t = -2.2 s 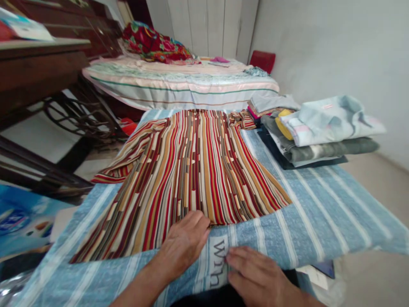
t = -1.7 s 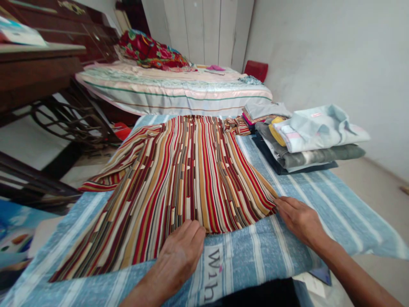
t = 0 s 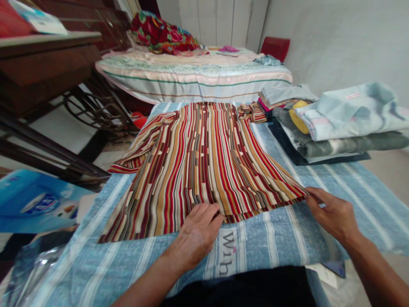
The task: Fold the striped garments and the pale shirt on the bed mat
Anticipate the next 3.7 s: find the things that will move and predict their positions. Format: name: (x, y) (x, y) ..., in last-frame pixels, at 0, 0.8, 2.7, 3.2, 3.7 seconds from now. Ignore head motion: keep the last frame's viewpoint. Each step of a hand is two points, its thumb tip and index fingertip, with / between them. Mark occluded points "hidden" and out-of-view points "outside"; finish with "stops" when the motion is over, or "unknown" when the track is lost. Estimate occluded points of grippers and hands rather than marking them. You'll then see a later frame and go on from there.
left hand: (218, 223)/(224, 221) (218, 226)/(226, 224) (224, 244)/(221, 246) (135, 227)/(140, 217) (116, 226)/(103, 237)

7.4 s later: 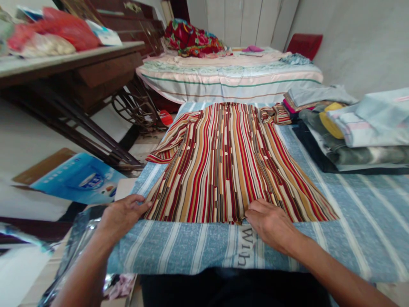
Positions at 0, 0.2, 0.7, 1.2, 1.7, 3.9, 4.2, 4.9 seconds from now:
left hand: (149, 202)/(146, 205) (147, 201)/(142, 204) (228, 226)/(230, 221) (236, 220)/(234, 227) (213, 218)/(219, 215) unknown
right hand: (252, 216)/(252, 225) (251, 217)/(252, 225) (247, 218)/(247, 223) (242, 224)/(242, 224) (244, 219)/(240, 221) (230, 245)/(232, 244) (229, 244)/(231, 243) (231, 232)/(231, 232)

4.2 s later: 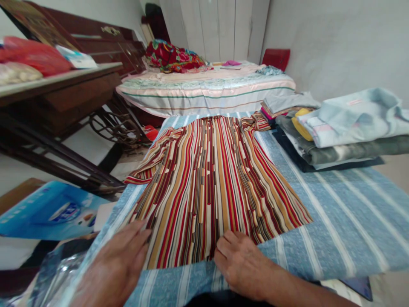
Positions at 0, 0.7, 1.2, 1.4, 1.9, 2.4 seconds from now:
left hand: (146, 248)/(153, 231) (208, 251)/(218, 247) (213, 244)/(218, 244) (212, 242)/(216, 244) (214, 245)/(217, 249) (211, 251)/(219, 253)
right hand: (219, 266)/(221, 264) (221, 251)/(221, 250) (237, 240)/(233, 233) (286, 223)/(276, 213) (321, 224)/(305, 214) (327, 238)/(309, 223)

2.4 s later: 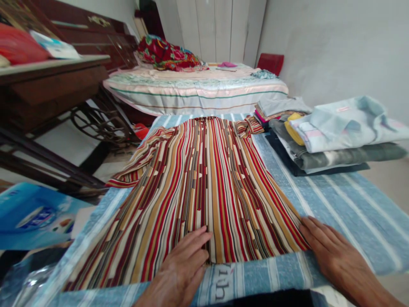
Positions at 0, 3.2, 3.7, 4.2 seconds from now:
red and tan striped shirt: (203, 177) (198, 167) stops
left hand: (199, 263)/(207, 265) (214, 133)/(206, 131) (218, 137)/(208, 134) (218, 137)/(210, 133)

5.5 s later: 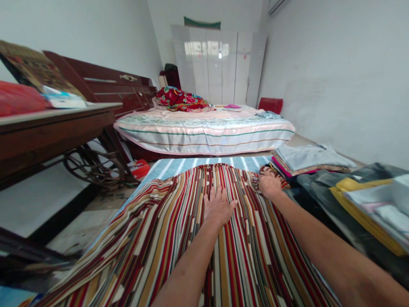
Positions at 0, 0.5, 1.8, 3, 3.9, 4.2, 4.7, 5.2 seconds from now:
red and tan striped shirt: (208, 252) (207, 251) (208, 251) (205, 264) stops
left hand: (237, 199)/(225, 188) (236, 199)/(225, 189) (237, 199)/(226, 188) (237, 197)/(227, 186) (266, 237)/(249, 213) (267, 243)/(247, 218) (271, 255)/(246, 225) (279, 279)/(249, 238)
right hand: (261, 179)/(261, 177) (251, 173)/(253, 172) (240, 181)/(240, 178) (262, 229)/(267, 207) (271, 244)/(275, 219) unknown

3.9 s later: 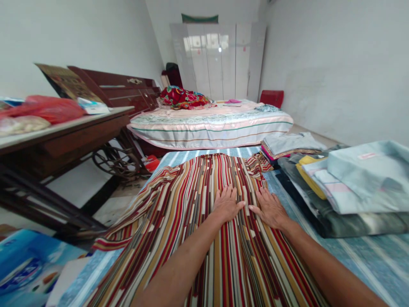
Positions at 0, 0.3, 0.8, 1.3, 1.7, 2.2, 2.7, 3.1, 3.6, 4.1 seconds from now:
left hand: (246, 201)/(236, 188) (246, 204)/(234, 191) (246, 210)/(233, 195) (249, 221)/(234, 202) (239, 224)/(224, 208) stops

